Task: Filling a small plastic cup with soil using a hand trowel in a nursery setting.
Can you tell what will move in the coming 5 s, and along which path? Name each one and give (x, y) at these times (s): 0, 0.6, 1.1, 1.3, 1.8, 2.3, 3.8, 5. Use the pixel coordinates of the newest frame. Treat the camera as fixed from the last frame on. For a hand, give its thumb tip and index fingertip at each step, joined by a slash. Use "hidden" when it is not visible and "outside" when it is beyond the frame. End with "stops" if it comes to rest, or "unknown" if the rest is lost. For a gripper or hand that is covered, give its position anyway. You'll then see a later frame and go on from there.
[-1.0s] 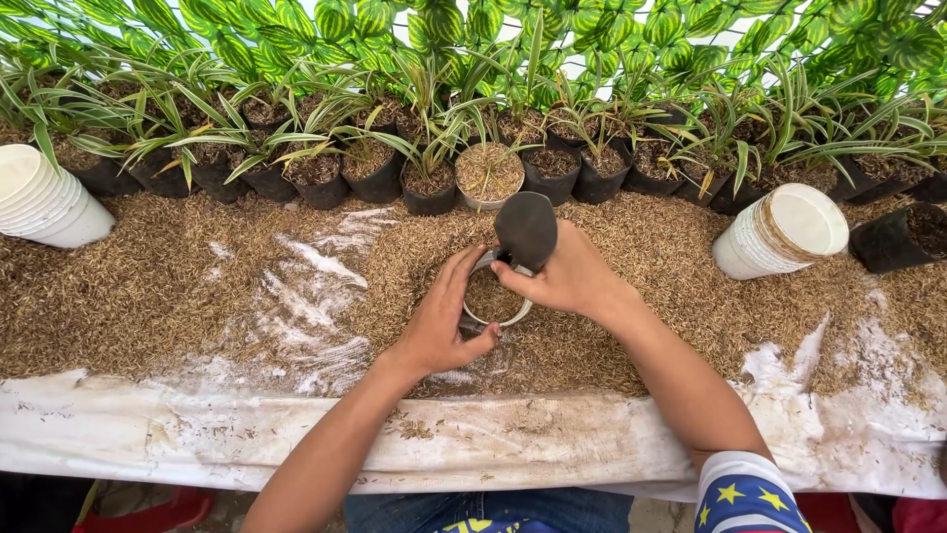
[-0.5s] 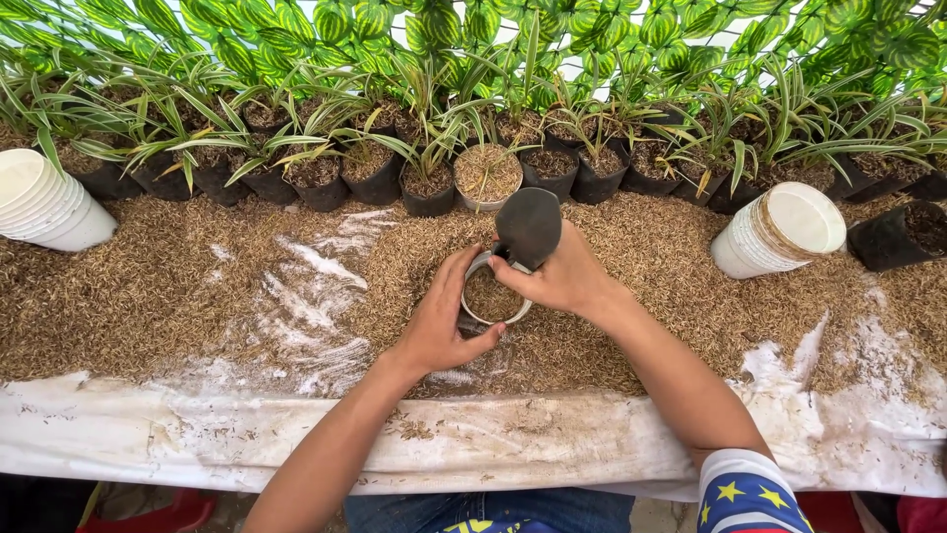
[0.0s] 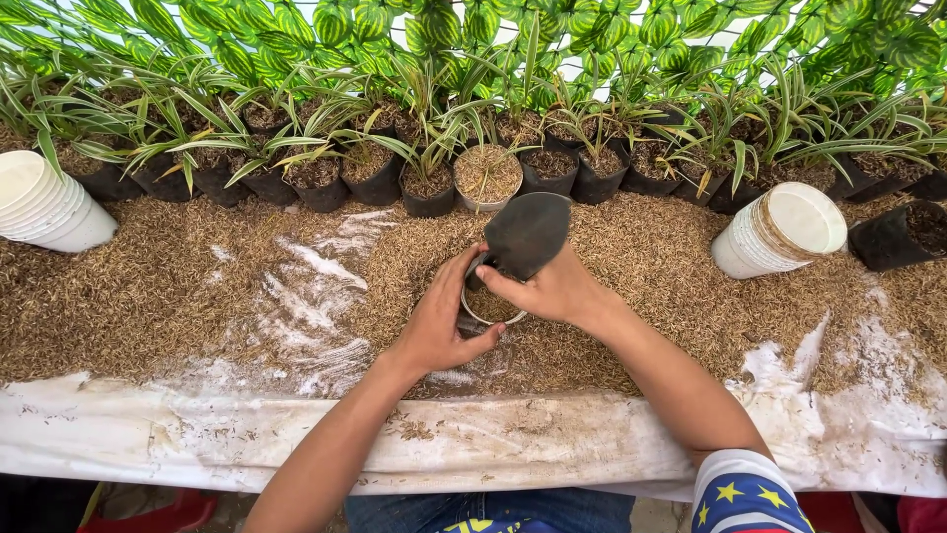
dark hand trowel: (521, 243) (514, 238) (519, 224) (517, 230) (512, 247) (519, 245) (553, 226) (523, 237)
right hand: (481, 274)/(480, 263) (477, 264)/(489, 255) (496, 263)/(519, 258) (486, 261)/(511, 261) (471, 269)/(487, 259) (486, 290)/(487, 268) (511, 254)/(522, 238) (486, 262)/(526, 272)

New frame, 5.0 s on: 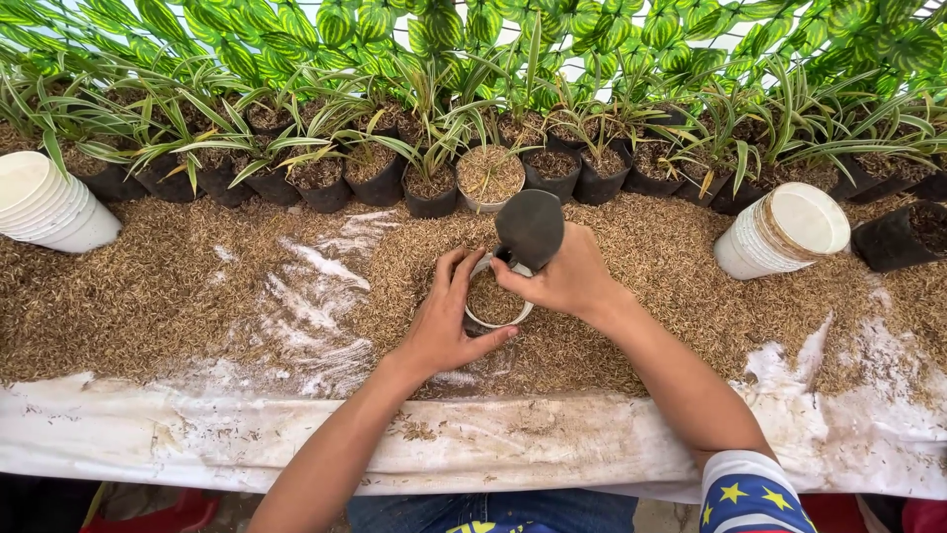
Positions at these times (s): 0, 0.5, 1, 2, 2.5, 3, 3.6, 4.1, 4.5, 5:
dark hand trowel: (527, 235) (512, 243) (505, 254) (526, 232) (533, 239) (522, 232) stops
right hand: (489, 260)/(529, 270) (475, 270)/(488, 258) (474, 288)/(484, 269) (494, 273)/(503, 254) (484, 265)/(497, 249) (487, 264)/(509, 258) (483, 265)/(499, 253) (484, 266)/(508, 260) (487, 260)/(504, 260) (491, 263)/(510, 261)

